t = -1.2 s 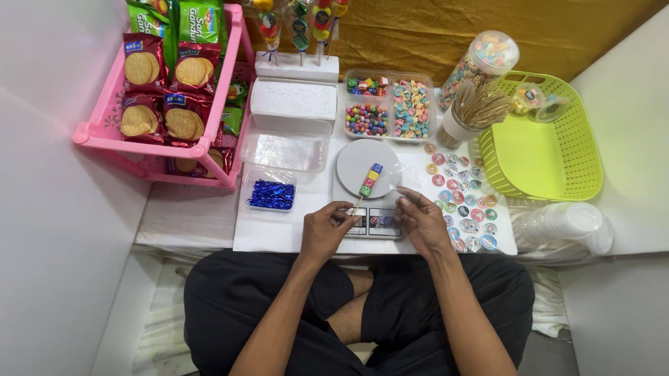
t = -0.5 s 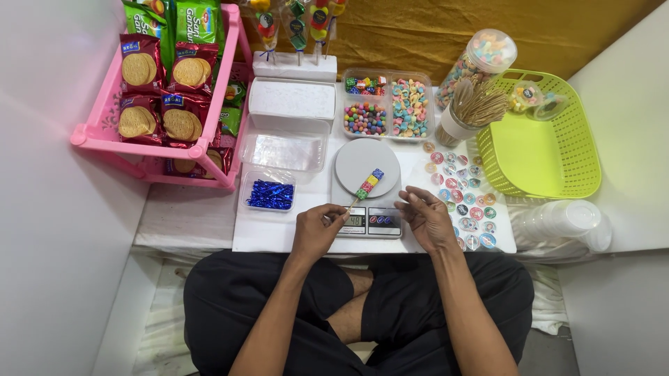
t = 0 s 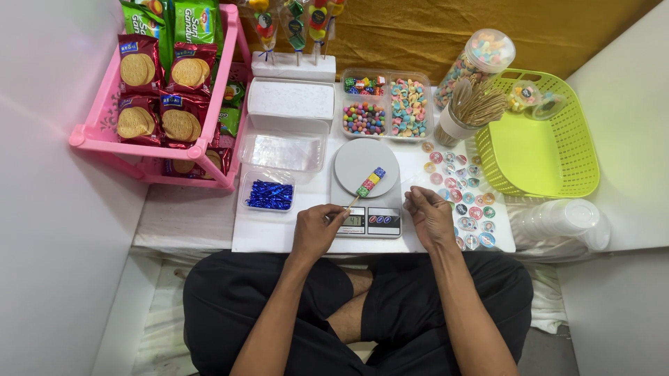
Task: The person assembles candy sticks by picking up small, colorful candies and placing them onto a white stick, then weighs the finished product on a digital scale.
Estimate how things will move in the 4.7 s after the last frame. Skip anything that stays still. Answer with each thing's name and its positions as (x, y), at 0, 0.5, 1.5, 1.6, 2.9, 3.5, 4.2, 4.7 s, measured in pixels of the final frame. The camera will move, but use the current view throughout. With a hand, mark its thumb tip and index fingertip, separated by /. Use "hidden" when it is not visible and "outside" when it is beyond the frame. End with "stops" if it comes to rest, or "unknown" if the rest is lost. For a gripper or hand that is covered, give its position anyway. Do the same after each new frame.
stick with colorful cube candies: (367, 187) (363, 192) (377, 207) stops
small clear plastic wrapper bag: (402, 194) (404, 192) (418, 193) (419, 193) (421, 193) (420, 191) (418, 192) (411, 190)
left hand: (344, 214)/(344, 212) (340, 220)/(342, 218) (344, 229)/(346, 226) stops
right hand: (414, 193)/(415, 188) (418, 189)/(419, 192) (428, 184)/(431, 192) (428, 183)/(430, 192) (426, 183)/(429, 191) (426, 184)/(428, 184) (419, 186)/(419, 186) (408, 190)/(407, 187)

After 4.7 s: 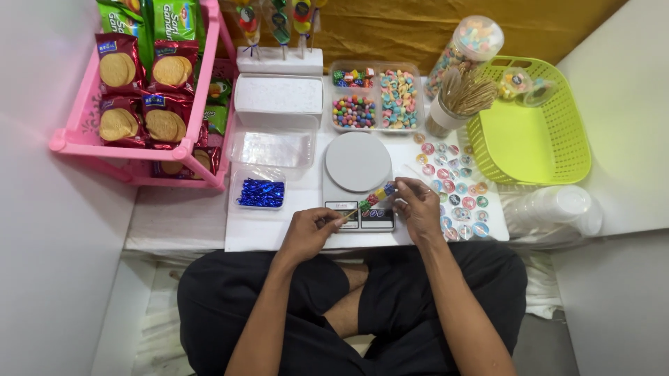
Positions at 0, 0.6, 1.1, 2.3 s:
small clear plastic wrapper bag: (403, 183) (417, 187) stops
right hand: (400, 184)/(400, 181) (427, 176)/(428, 187) (423, 175)/(423, 185) (410, 177)/(411, 184)

